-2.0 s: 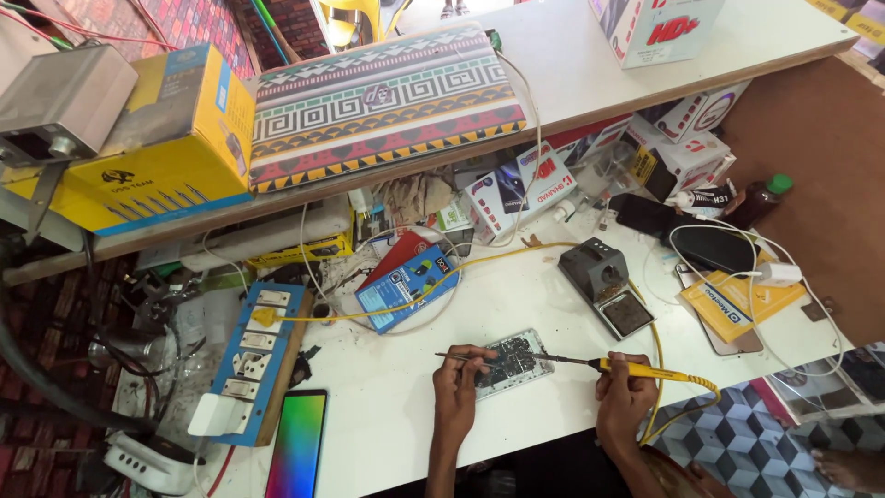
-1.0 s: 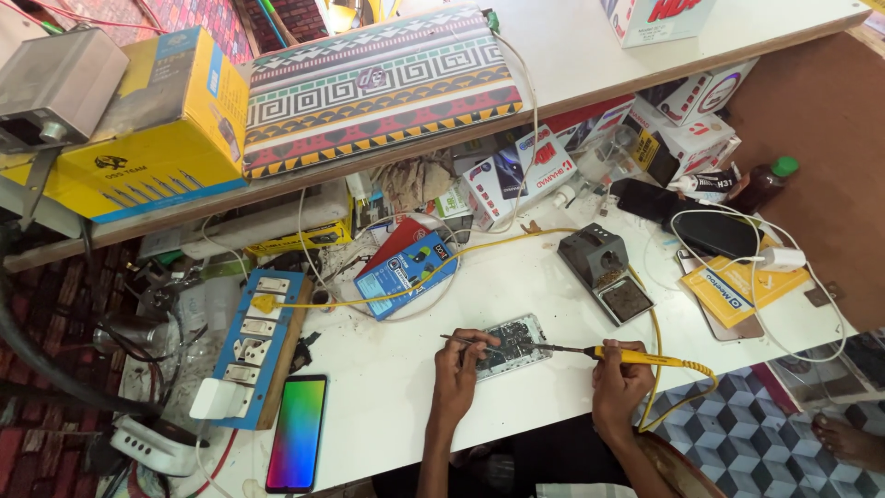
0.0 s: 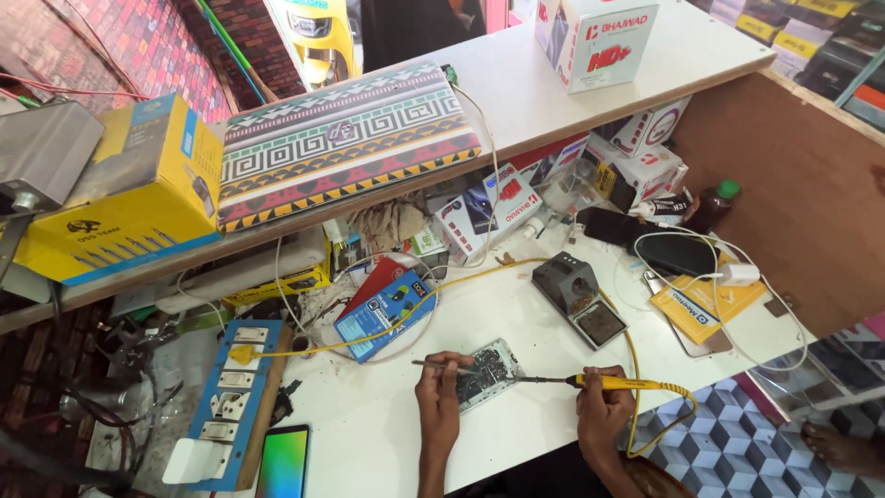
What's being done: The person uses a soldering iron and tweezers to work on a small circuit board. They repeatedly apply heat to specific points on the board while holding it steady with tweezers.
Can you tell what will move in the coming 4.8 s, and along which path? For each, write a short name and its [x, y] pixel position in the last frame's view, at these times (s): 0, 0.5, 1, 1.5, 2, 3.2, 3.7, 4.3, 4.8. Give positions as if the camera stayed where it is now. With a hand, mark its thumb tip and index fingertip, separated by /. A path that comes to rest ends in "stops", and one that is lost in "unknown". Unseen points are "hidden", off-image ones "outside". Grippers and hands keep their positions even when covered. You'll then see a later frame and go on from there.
yellow soldering iron: [595, 382] [599, 382] [599, 384] [598, 383] [586, 365] [581, 366] stops
metal tweezers: [442, 365] [444, 365] [450, 379] [455, 385] [450, 386] stops
left hand: [452, 361]/[461, 360] [452, 358]/[462, 357] [458, 376]/[468, 373] [464, 379]/[474, 379] [459, 380]/[469, 377] stops
right hand: [591, 369]/[585, 378] [596, 370]/[590, 378] [595, 371]/[589, 380] [596, 370]/[592, 380] [587, 353]/[575, 362] [582, 353]/[572, 363] stops

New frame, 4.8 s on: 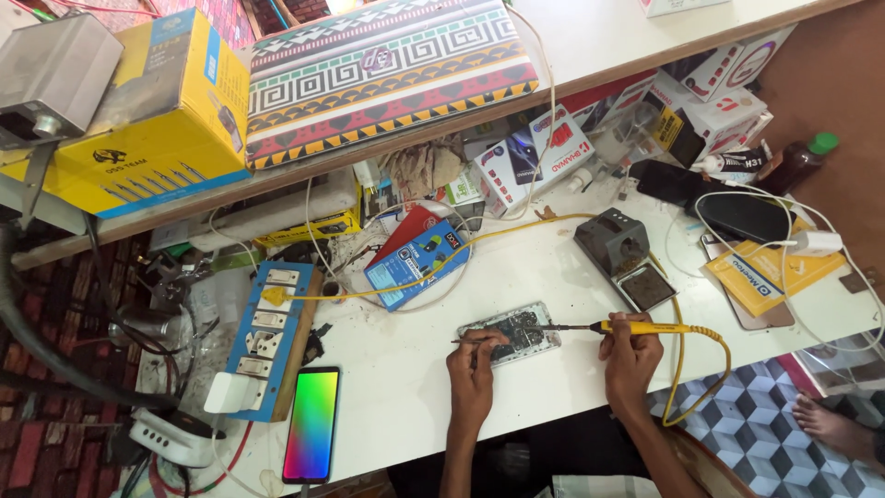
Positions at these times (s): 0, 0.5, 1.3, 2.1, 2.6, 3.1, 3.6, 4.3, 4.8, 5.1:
metal tweezers: [478, 342] [480, 338] [479, 337] [474, 329] [472, 335] [468, 334] [449, 332] [484, 330] [481, 315] [473, 318]
left hand: [490, 340]/[502, 337] [490, 336]/[503, 336] [488, 334]/[501, 337] [484, 333]/[495, 334] [484, 335]/[497, 335] [481, 330]/[494, 333] [460, 333]/[477, 331] [497, 360]/[475, 323] [480, 334]/[474, 311] [475, 300]/[474, 277]
right hand: [621, 313]/[609, 322] [620, 313]/[608, 322] [642, 312]/[626, 318] [629, 317]/[623, 325] [628, 314]/[611, 322] [627, 315]/[613, 327] [627, 317]/[613, 326] [630, 317]/[617, 326] [625, 316]/[611, 325] [622, 316]/[609, 326]

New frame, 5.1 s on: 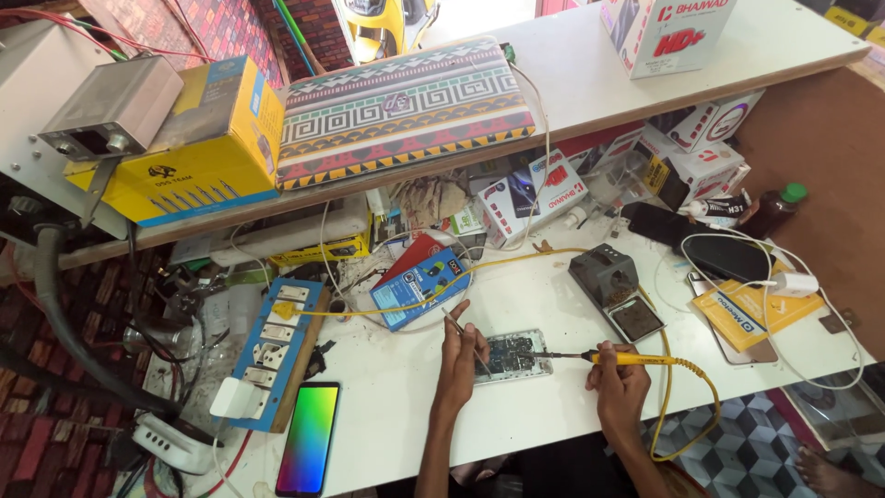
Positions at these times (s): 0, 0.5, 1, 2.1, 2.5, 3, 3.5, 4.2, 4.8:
left hand: [468, 321]/[469, 300] [467, 327]/[477, 316] [470, 336]/[471, 317] [476, 356]/[486, 350] [475, 354]/[486, 352] [476, 352]/[486, 355] stops

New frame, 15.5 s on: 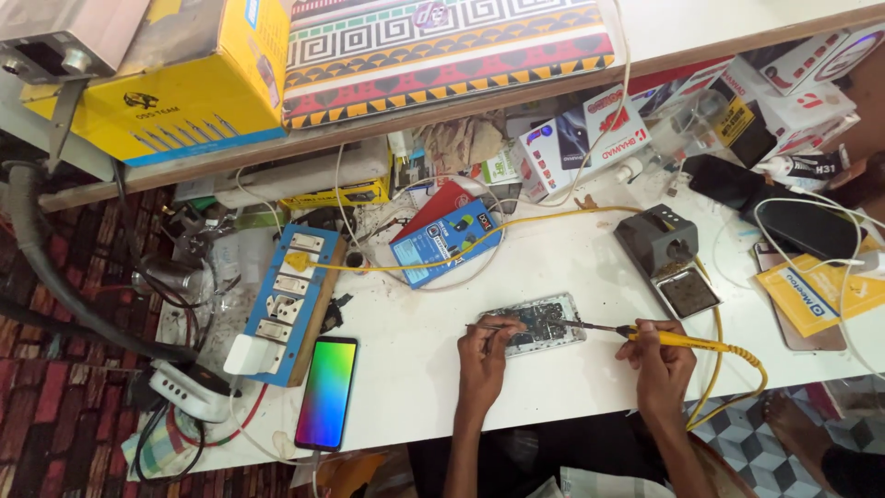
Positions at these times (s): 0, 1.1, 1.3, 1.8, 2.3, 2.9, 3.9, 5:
yellow soldering iron: [650, 335] [652, 335] [649, 336] [651, 337] [646, 332] [649, 334] [651, 332] [642, 299]
right hand: [647, 324]/[635, 327] [650, 324]/[640, 330] [647, 324]/[635, 331] [649, 327]/[639, 331] [645, 323]/[634, 327] [649, 324]/[636, 326] [652, 321]/[640, 324] [641, 284]/[628, 299]

